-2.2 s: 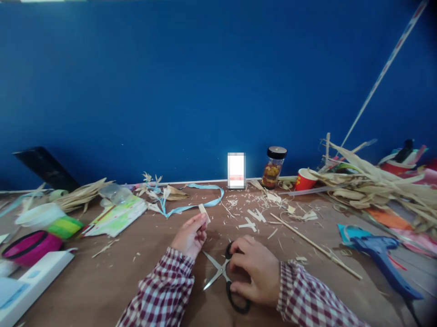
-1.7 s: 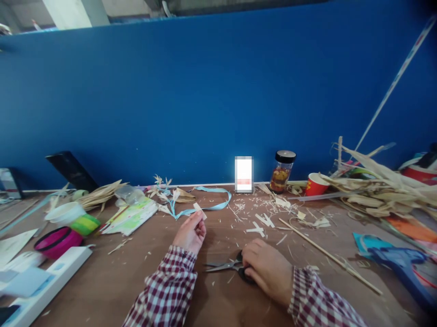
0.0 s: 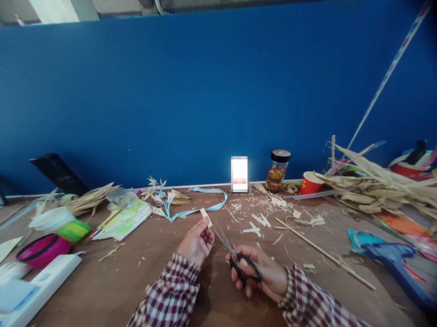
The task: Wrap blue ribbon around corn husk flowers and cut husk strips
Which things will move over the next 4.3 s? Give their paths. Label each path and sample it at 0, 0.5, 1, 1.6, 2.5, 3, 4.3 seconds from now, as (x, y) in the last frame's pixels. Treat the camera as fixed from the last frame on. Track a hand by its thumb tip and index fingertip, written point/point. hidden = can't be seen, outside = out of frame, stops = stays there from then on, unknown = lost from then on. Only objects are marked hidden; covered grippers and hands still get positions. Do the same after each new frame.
black-handled scissors: (236, 258) (236, 257) (236, 256) (237, 255) (234, 264) (229, 280) (226, 274)
short corn husk strip: (206, 217) (206, 217) (206, 217) (208, 217) (195, 211) (211, 217) (221, 221)
left hand: (207, 219)/(206, 220) (207, 219)/(207, 220) (207, 220)/(207, 220) (211, 222)/(210, 221) (196, 213)/(196, 213) (211, 223)/(211, 220) (224, 228)/(221, 224)
right hand: (239, 261)/(229, 259) (239, 261)/(230, 259) (239, 260)/(230, 259) (243, 253)/(231, 256) (242, 279)/(235, 255) (242, 298)/(231, 264) (243, 299)/(234, 279)

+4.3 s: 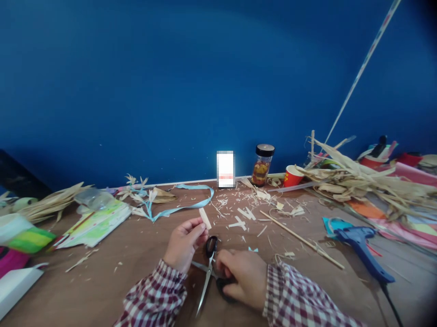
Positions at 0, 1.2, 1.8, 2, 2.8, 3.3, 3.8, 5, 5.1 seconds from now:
short corn husk strip: (205, 218) (225, 232) (204, 220) (208, 224) (236, 200) (238, 203) (239, 206) outside outside
short corn husk strip: hidden hidden (220, 238) (234, 224) (250, 205) (254, 198) hidden hidden hidden
left hand: (208, 225)/(205, 221) (226, 241)/(224, 235) (207, 226)/(203, 220) (213, 227)/(209, 223) (237, 203)/(235, 198) (243, 182)/(242, 184) (244, 206)/(239, 209) outside outside
right hand: (226, 293)/(218, 274) (225, 245)/(226, 240) (227, 245)/(225, 245) (241, 229)/(238, 228) (257, 209)/(253, 209) (258, 204)/(254, 207) (246, 212)/(244, 219) (232, 240)/(226, 238) (226, 251)/(220, 247)

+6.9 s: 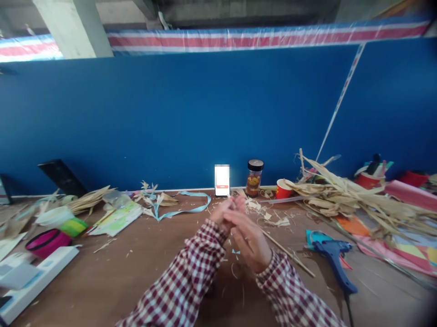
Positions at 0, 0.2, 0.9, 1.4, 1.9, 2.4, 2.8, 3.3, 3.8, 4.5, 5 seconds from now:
black-handled scissors: (197, 270) (197, 270) (205, 246) (227, 226) (216, 226) (217, 229) (222, 224) (216, 234) (217, 237) (218, 241) (218, 241)
short corn husk strip: hidden (191, 184) (169, 213) (201, 223) (209, 226) (210, 233) (194, 220) (197, 222) (215, 235) (220, 230) (214, 232)
right hand: (233, 228)/(224, 218) (233, 233)/(228, 229) (220, 238)/(216, 238) (226, 230)/(228, 226) (214, 236)/(215, 229) (219, 229)/(219, 227) (223, 229)/(223, 219) (217, 242)/(219, 228) (215, 234)/(212, 232) (224, 226)/(225, 229) (215, 235)/(216, 226)

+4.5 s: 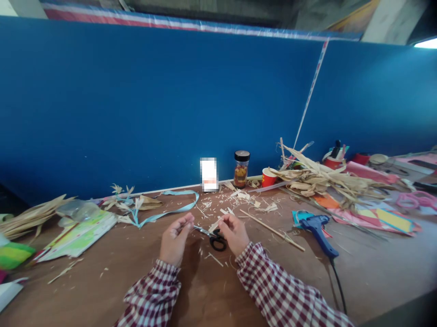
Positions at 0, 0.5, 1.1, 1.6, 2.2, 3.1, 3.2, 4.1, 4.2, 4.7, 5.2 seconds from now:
short corn husk strip: (214, 225) (208, 228) hidden hidden hidden (203, 223) (201, 223) (200, 225) (203, 230) hidden hidden
long thin dried stalk: (272, 230) (272, 230) (272, 230) (272, 230) (272, 230) (266, 224) (266, 224) (255, 176) (245, 192) (217, 226) (208, 220)
left hand: (192, 222)/(191, 216) (197, 224)/(198, 217) (189, 219)/(191, 213) (196, 223)/(194, 218) (218, 240)/(214, 222) (204, 228)/(202, 221) (201, 227)/(201, 223) (203, 228)/(201, 225) (206, 229)/(204, 225) (201, 226)/(203, 224) (193, 222)/(193, 222)
right hand: (219, 220)/(219, 224) (210, 231)/(209, 222) (231, 208)/(230, 215) unknown

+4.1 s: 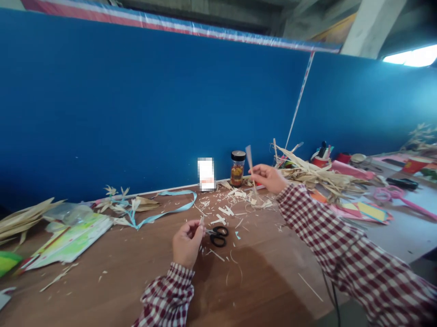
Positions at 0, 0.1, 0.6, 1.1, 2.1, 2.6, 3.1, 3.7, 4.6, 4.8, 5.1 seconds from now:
short corn husk strip: (201, 223) (205, 227) hidden hidden hidden hidden hidden hidden hidden (214, 226) (206, 221)
long thin dried stalk: (253, 174) (243, 190) (219, 222) (209, 217) (205, 215) (225, 213) (228, 226) (228, 227) (237, 228) (246, 220) (224, 221)
left hand: (205, 225)/(203, 223) (208, 226)/(205, 223) (204, 223)/(205, 221) (195, 219)/(194, 220) (180, 218)/(180, 218) (202, 223)/(197, 217) (206, 225)/(207, 227) (210, 227)/(213, 234) (214, 228)/(214, 236) (214, 228)/(214, 236) (209, 226)/(209, 230)
right hand: (251, 177)/(248, 175) (243, 191)/(240, 191) (218, 223)/(214, 223) (236, 217)/(233, 217) (253, 178)/(250, 175) (222, 213)/(217, 208) (216, 224)/(214, 227) (216, 228)/(208, 222) (216, 222)/(209, 224) (226, 210)/(221, 211) (218, 222)/(215, 206)

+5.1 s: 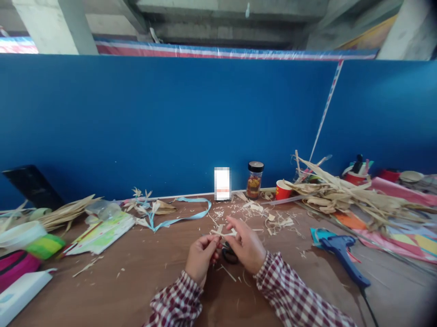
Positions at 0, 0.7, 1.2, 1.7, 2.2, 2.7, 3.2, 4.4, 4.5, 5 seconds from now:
short corn husk strip: (219, 233) (228, 238) (228, 239) (228, 241) (226, 239) (222, 236) hidden (218, 236) (223, 241) (228, 240)
long thin dried stalk: (238, 235) (263, 238) (241, 247) (261, 239) (245, 249) (258, 236) (245, 248) (247, 244) stops
left hand: (221, 238)/(221, 243) (227, 242)/(227, 249) (226, 244)/(226, 250) (228, 244)/(227, 250) (228, 244)/(226, 251) (225, 241)/(224, 240) (228, 244)/(227, 251) (224, 241)/(220, 242) (228, 245)/(224, 246) (231, 249)/(229, 248)
right hand: (231, 235)/(229, 217) (240, 224)/(235, 223) (226, 240)/(223, 238) (240, 225)/(238, 229) (226, 242)/(221, 228) (243, 222)/(239, 215) (228, 239)/(224, 224) (230, 236)/(228, 232) (228, 238)/(227, 231) (232, 236)/(230, 229)

